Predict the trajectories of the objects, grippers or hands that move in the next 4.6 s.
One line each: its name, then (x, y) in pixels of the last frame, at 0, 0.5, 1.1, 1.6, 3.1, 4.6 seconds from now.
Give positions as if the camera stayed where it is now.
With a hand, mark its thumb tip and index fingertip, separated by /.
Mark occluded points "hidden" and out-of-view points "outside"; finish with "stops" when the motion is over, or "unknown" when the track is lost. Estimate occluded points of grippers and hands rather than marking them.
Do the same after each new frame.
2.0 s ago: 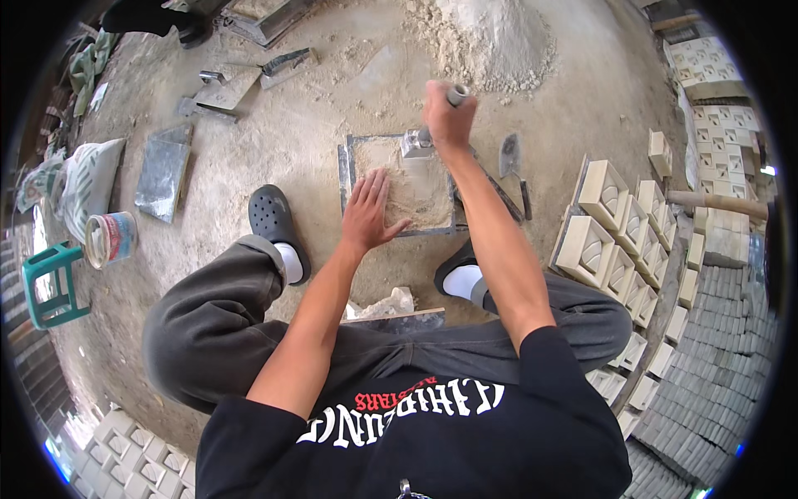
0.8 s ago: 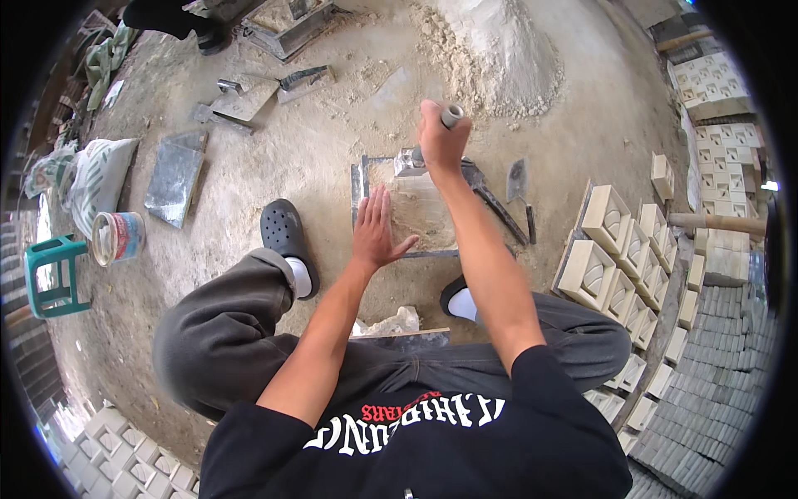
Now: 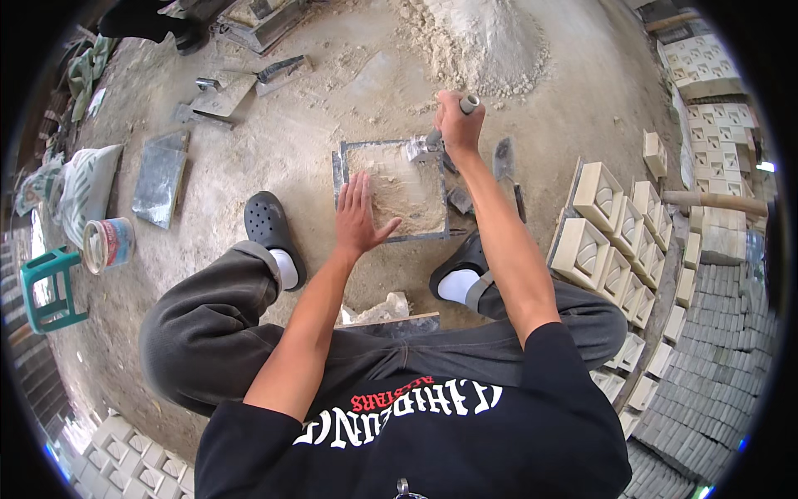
metal tamping hammer with gray pipe handle: (435, 137) (444, 157) (452, 181) (452, 207) (422, 233) (367, 233)
right hand: (446, 92)/(447, 114) (460, 116)/(460, 139) (470, 144)/(470, 169) (471, 174)/(469, 200) (443, 203)/(444, 230) (380, 198)/(385, 224)

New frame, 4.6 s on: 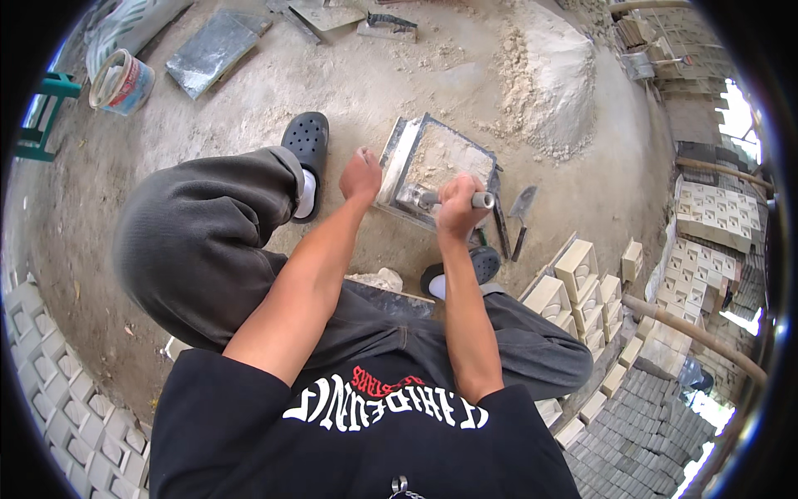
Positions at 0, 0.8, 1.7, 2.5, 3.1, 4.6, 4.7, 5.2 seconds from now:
metal tamping hammer with gray pipe handle: (435, 197) (432, 199) (444, 163) (474, 181) (480, 177) (472, 123) (473, 129) (495, 141)
left hand: (371, 151)/(367, 149) (370, 154)/(367, 155) (374, 155)/(372, 158) (378, 156)/(375, 156) (386, 163)/(378, 155) (376, 165)/(372, 166) (381, 161)/(375, 163) (405, 163)/(382, 145)
right hand: (464, 174)/(456, 197) (454, 177)/(441, 197) (474, 129)/(468, 152) (502, 153)/(493, 175) (508, 149)/(498, 170) (495, 100)/(485, 118) (492, 99)/(485, 117) (523, 110)/(516, 128)

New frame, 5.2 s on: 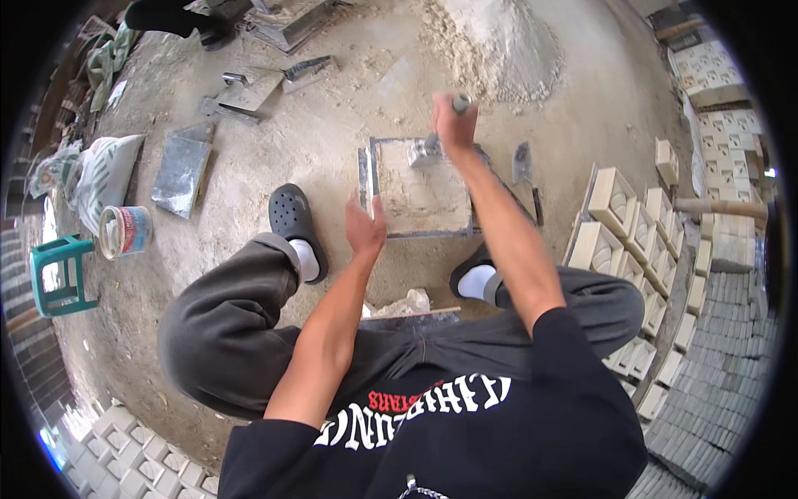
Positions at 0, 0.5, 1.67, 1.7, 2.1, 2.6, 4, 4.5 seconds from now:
metal tamping hammer with gray pipe handle: (434, 141) (458, 143) (477, 220) (475, 219) (483, 224) (451, 226) (429, 223) (550, 200)
left hand: (377, 198)/(353, 191) (416, 250)/(371, 194) (401, 250)/(365, 194) (401, 251)/(365, 194) unknown
right hand: (444, 93)/(447, 116) (462, 97)/(464, 116) (488, 184)/(487, 207) (487, 182)/(486, 205) (499, 190)/(494, 212) (463, 198)/(463, 221) (454, 187)/(455, 213) (577, 175)/(569, 187)

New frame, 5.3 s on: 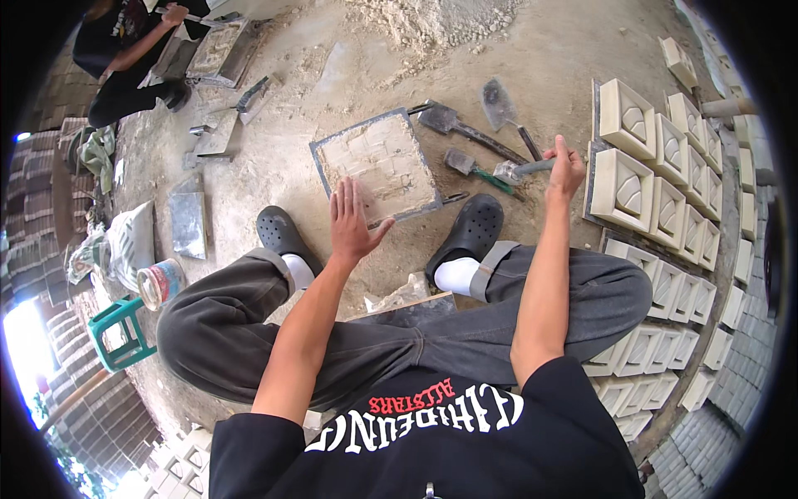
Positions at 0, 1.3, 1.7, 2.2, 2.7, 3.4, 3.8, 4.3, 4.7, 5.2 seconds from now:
square-bladed trowel with dark stain: (501, 109) (501, 96) (478, 54) (426, 221) (428, 250) (427, 239) (417, 218) (409, 201) (405, 179) (397, 157)
left hand: (394, 222)/(358, 182) (381, 207)/(348, 181) (421, 244)/(422, 207) (378, 200)/(348, 171) (395, 214)/(389, 185) (396, 215)/(387, 184) (391, 212)/(381, 182) (383, 197)/(365, 168) (371, 168)/(358, 141) (398, 111)/(395, 116)
right hand: (560, 137)/(553, 148) (528, 118)/(533, 115) (524, 74)/(522, 53) (459, 251)/(458, 224) (452, 283)/(453, 261) (444, 273)/(445, 255) (434, 248)/(436, 234) (424, 230)/(430, 216) (417, 207)/(422, 194) (413, 185)/(416, 171)

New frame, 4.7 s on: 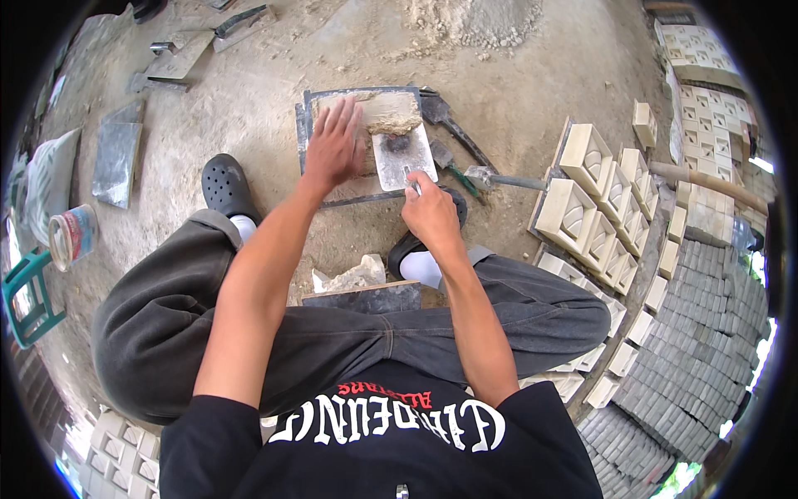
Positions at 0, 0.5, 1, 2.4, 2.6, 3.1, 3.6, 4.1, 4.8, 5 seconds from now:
square-bladed trowel with dark stain: (405, 160) (403, 136) (399, 129) (457, 163) (461, 155) (470, 152) (467, 151) (423, 171) (401, 194) (411, 195)
left hand: (361, 137)/(357, 105) (401, 87)/(390, 91) (393, 89)/(395, 89) (387, 109)/(365, 75) (414, 104)/(414, 69) (406, 131)/(398, 94) (415, 160)/(413, 120) (353, 124)/(355, 93) (302, 117)/(295, 96) (304, 127)/(298, 106)
right hand: (410, 191)/(413, 179) (411, 168)/(413, 155) (423, 157)/(419, 144) (474, 199)/(475, 181) (475, 191)/(476, 173) (482, 186)/(483, 169) (480, 184)/(482, 167) (446, 208)/(442, 188) (439, 223)/(432, 209) (450, 219)/(441, 206)

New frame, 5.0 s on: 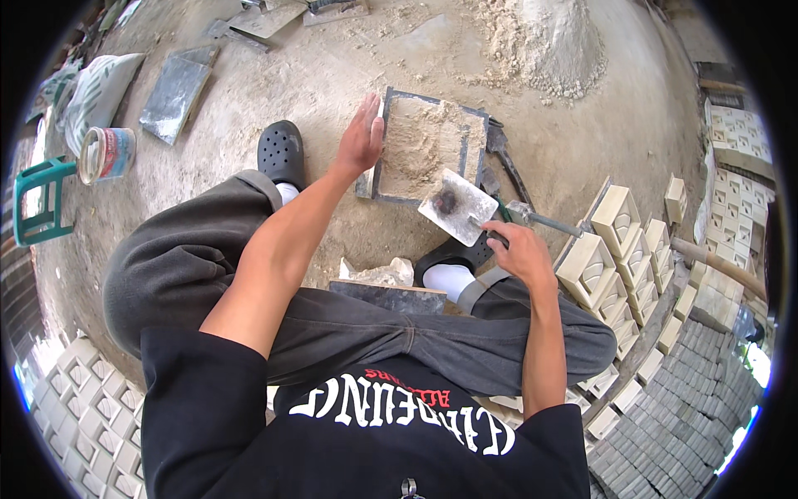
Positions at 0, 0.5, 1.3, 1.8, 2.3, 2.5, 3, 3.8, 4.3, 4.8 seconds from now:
square-bladed trowel with dark stain: (461, 210) (440, 203) (402, 199) (411, 159) (458, 187) (440, 209) (431, 202) (426, 199) (429, 161) (476, 155)
right hand: (492, 241)/(486, 227) (469, 235)/(465, 221) (400, 229)/(408, 216) (406, 180)/(414, 171) (472, 220)/(476, 208) (453, 242)/(457, 230) (436, 235)/(443, 224) (424, 230)/(430, 220) (425, 193)/(432, 183) (479, 202)/(490, 184)

